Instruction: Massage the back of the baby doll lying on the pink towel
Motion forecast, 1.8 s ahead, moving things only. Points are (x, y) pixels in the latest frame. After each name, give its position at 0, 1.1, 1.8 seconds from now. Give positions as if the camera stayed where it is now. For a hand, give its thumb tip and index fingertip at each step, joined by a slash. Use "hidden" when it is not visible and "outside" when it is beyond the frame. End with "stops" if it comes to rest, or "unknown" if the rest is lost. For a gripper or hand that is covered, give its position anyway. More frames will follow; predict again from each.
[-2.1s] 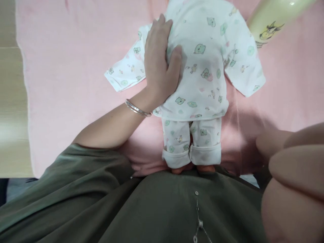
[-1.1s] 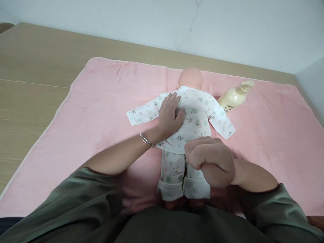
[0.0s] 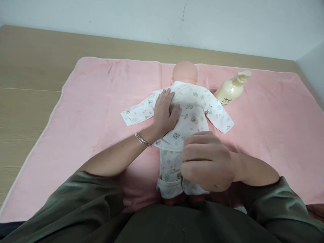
left hand: (177, 106)/(176, 92) (216, 67)/(231, 67) (197, 85)/(203, 91)
right hand: (191, 165)/(195, 180) (253, 89)/(231, 91) (235, 79)/(232, 70)

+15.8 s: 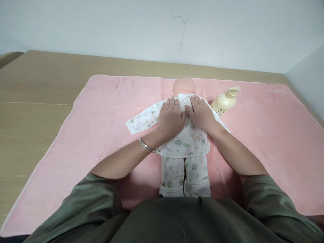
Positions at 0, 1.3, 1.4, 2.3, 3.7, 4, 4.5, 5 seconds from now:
left hand: (184, 110)/(178, 100) (181, 103)/(181, 96) stops

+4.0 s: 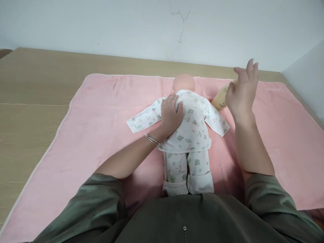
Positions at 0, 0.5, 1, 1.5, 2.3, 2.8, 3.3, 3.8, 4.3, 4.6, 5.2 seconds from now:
left hand: (180, 103)/(180, 96) (182, 104)/(179, 96) (181, 103)/(178, 96) (181, 104)/(178, 96) (181, 104)/(177, 95) (183, 107)/(180, 96) (184, 107)/(178, 95) (187, 108)/(182, 96) stops
right hand: (230, 82)/(227, 73) (189, 103)/(193, 94) (185, 105)/(189, 95) (185, 104)/(190, 94) (185, 106)/(189, 95) (187, 108)/(187, 94) (187, 107)/(190, 97) (188, 105)/(190, 94) (187, 104)/(190, 95) (187, 104)/(190, 97) (189, 105)/(192, 98)

